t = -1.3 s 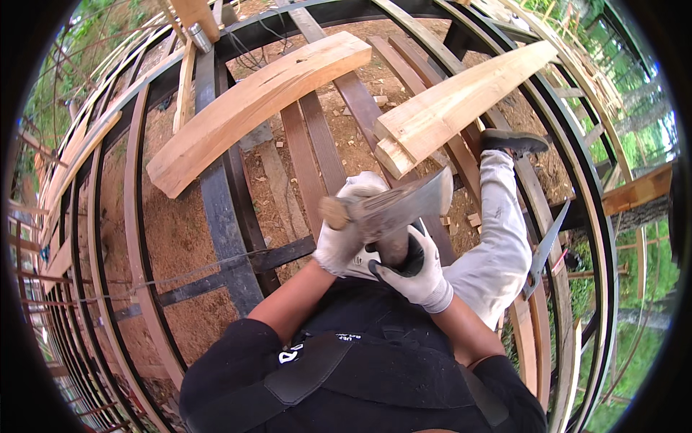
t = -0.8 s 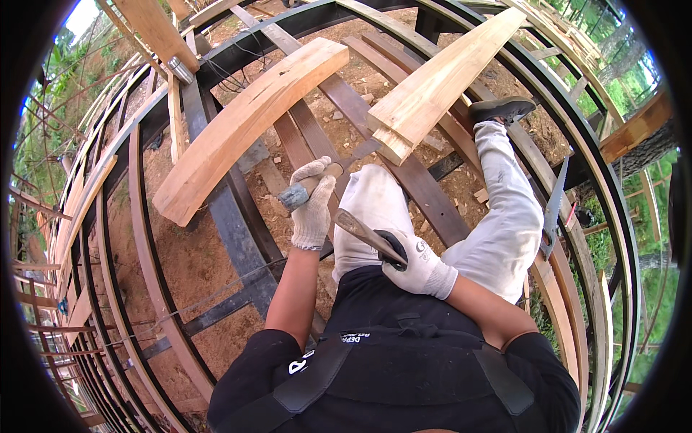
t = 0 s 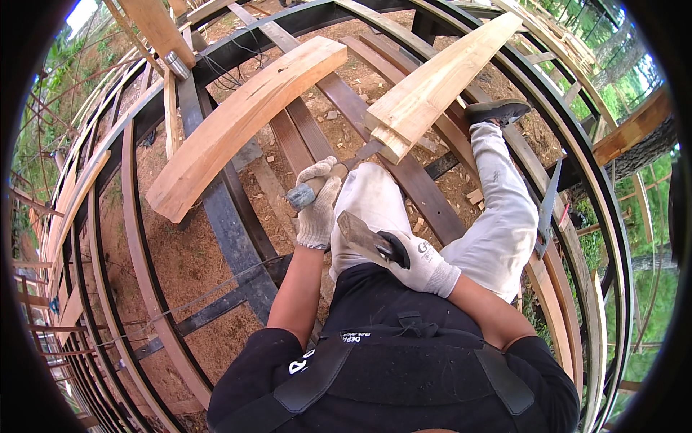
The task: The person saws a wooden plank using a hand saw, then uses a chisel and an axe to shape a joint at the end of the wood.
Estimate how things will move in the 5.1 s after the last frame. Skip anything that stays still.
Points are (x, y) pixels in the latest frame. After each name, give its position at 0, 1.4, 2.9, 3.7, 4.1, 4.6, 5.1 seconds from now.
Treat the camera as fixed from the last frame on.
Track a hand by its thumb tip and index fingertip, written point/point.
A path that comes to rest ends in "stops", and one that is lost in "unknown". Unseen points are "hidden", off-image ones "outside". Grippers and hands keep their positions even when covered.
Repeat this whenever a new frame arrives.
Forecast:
small axe with dark handle: (370, 240) (234, 226) (446, 150) (446, 150) (457, 161) (508, 193) (506, 196)
wood-handled chisel: (335, 173) hidden (328, 174) (350, 204) (377, 186) (452, 162) (460, 179)
left hand: (335, 182)/(327, 171) (317, 162)/(322, 159) (356, 168)/(351, 160) (354, 188)/(360, 179) (396, 191)/(389, 163) (462, 186)/(490, 169) (470, 196)/(486, 184)
right hand: (389, 263)/(382, 234) (278, 208)/(255, 192) (432, 167)/(432, 162) (429, 167)/(429, 156) (444, 180)/(444, 169) (492, 198)/(494, 190) (493, 204)/(494, 195)

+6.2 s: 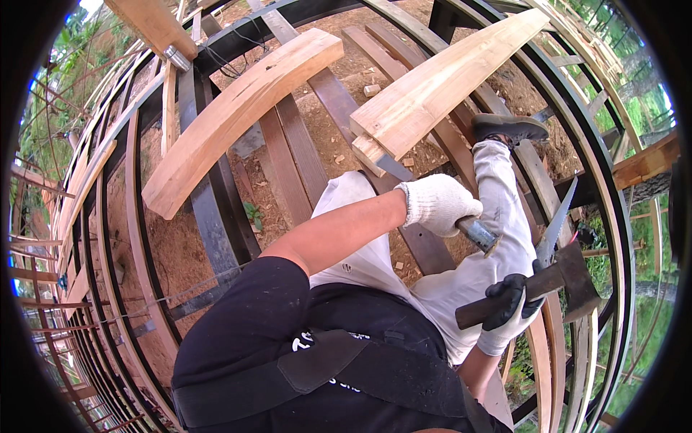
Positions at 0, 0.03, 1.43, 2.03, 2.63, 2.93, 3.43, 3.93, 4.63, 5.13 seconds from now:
small axe with dark handle: (541, 285) (545, 286) (589, 323) (599, 321) (586, 287) (450, 229) (477, 234) (520, 260) (476, 238) (461, 228)
wood-handled chisel: (438, 204) (438, 204) (422, 172) (408, 158) (391, 147) (378, 152) (384, 141) (358, 130) (360, 132) (357, 126)
left hand: (455, 226)/(461, 218) (456, 225)/(462, 217) (440, 195)/(445, 183) (430, 173)/(432, 164) (413, 164)/(416, 158) (404, 170)/(407, 165) (399, 155)/(402, 149) (385, 152)/(392, 145) (386, 158)/(391, 153) (383, 154)/(387, 151)
right hand: (520, 283)/(536, 262) (525, 286)/(539, 268) (576, 306)/(578, 293) (585, 297)/(585, 285) (566, 270)/(570, 249) (436, 244)/(441, 240) (458, 235)/(461, 226) (484, 245)/(489, 225) (444, 228)/(448, 217) (426, 228)/(431, 218)

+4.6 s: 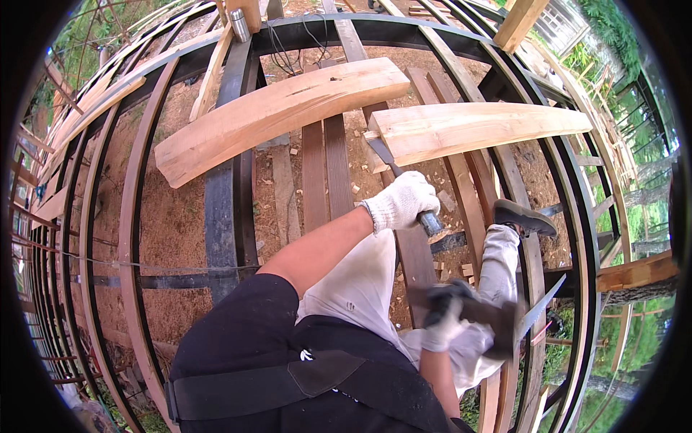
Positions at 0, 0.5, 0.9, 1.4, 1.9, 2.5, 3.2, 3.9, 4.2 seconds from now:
small axe with dark handle: (476, 311) (463, 298) (448, 280) (444, 281) (463, 302) (454, 291) stops
wood-handled chisel: (405, 184) (405, 177) (401, 178) (394, 181) (313, 95) (334, 78) (343, 144) (387, 184) (386, 184)
pale wooden beam with tenon end: (481, 126) (481, 126) (481, 126) (481, 126) (481, 126) (481, 126) (480, 125) (500, 165) (500, 165)
left hand: (419, 216)/(427, 214) (419, 212)/(425, 211) (409, 211)/(417, 209) (406, 204)/(413, 204) (314, 78)/(305, 71) (355, 61)/(353, 66) (367, 137)/(363, 135) (402, 200)/(395, 193) (399, 198)/(394, 184)
right hand: (452, 295)/(456, 285) (433, 289)/(440, 282) (421, 279)/(421, 276) (419, 292)/(420, 287) (438, 304)/(440, 297) (431, 301)/(434, 294) (430, 295)/(431, 288) stops

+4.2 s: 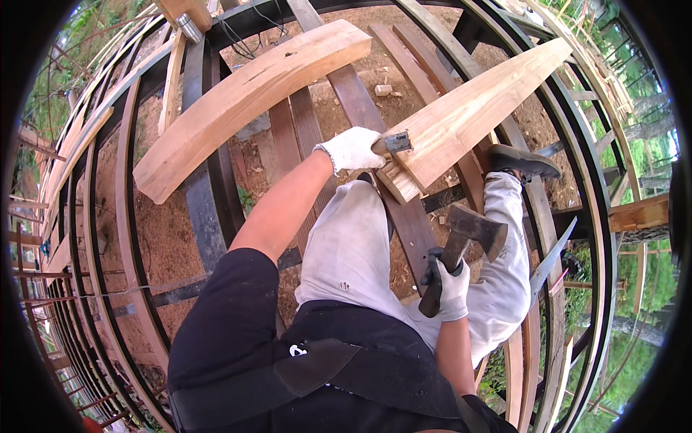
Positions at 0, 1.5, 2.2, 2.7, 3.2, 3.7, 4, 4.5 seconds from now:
small axe with dark handle: (455, 249) (479, 286) (446, 278) (432, 293) (471, 293) (486, 298) (481, 300) (456, 302)
wood-handled chisel: (365, 149) (414, 133) (333, 224) (333, 226) (409, 280) (468, 272) (468, 277) (424, 264)
left hand: (381, 162)/(374, 148) (438, 155)/(430, 139) (364, 232)/(362, 215) (358, 232)/(348, 214) (427, 298)/(434, 279) (461, 308)/(476, 301) (438, 311)/(469, 303) (428, 287)/(430, 272)
right hand: (435, 259)/(434, 253) (450, 297)/(456, 283) (437, 301)/(440, 282) (421, 315)/(428, 292) (456, 314)/(448, 286) (463, 326)/(463, 286) (447, 343)/(458, 289) (427, 334)/(442, 304)

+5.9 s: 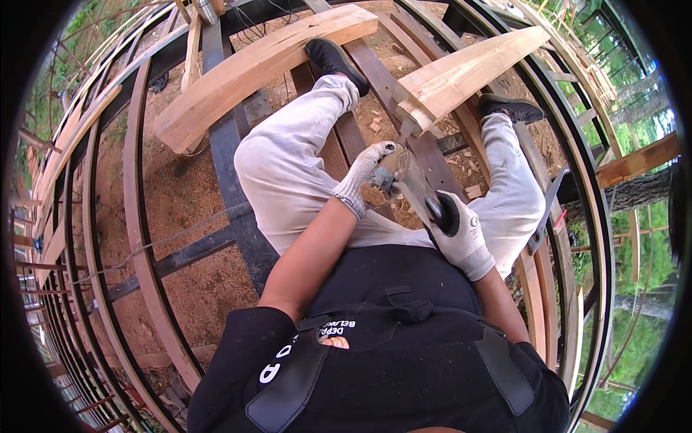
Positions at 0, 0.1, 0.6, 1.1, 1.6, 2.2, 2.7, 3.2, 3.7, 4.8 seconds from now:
small axe with dark handle: (424, 197) (415, 204) (412, 214) (408, 213) (397, 208) (337, 228) (335, 238) (364, 201) (342, 227) (387, 208)
wood-handled chisel: (391, 160) (388, 159) (385, 153) (384, 153) (382, 148) (380, 147) (378, 143) (379, 141) (376, 142) (386, 145)
left hand: (389, 146)/(401, 153) (388, 145)/(399, 152) (391, 146)/(389, 160) (392, 144)/(397, 158) (377, 138)/(393, 150) (374, 135)/(401, 151) (371, 129)/(395, 145) (372, 129)/(395, 146) (367, 129)/(396, 143) (377, 135)/(400, 149)
right hand: (431, 224)/(437, 196) (427, 227)/(434, 198) (424, 236)/(432, 203) (423, 237)/(429, 205) (416, 236)/(421, 198) (385, 244)/(365, 209) (393, 235)/(379, 206) (398, 225)/(390, 198) (389, 224)/(385, 200) (425, 225)/(423, 200)

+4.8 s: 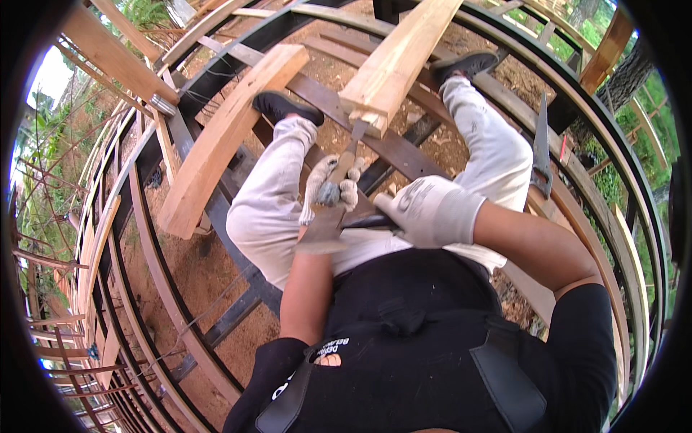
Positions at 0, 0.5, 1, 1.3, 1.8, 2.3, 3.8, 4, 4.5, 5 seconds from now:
small axe with dark handle: (357, 223) (431, 151) (431, 151) (426, 149) (421, 161) (422, 157) (415, 153) (420, 155) (412, 156) (314, 241)
wood-handled chisel: (344, 162) (344, 179) (341, 175) (334, 174) (340, 173) (342, 181) (334, 179) (337, 180) (340, 166) (335, 161)
left hand: (332, 158)/(358, 160) (348, 199)/(336, 190) (345, 188)/(342, 200) (330, 188)/(331, 196) (335, 182)/(331, 188) (348, 207)/(327, 197) (338, 198)/(329, 203) (337, 205)/(327, 209) (342, 179)/(340, 188) (324, 160)/(340, 163)
right hand: (399, 224)/(390, 201) (433, 170)/(428, 164) (431, 169)/(424, 167) (427, 170)/(425, 166) (418, 181)/(419, 179) (423, 178)/(422, 175) (420, 179)/(414, 168) (422, 178)/(415, 169) (419, 181)/(415, 159) (360, 255)/(334, 212)

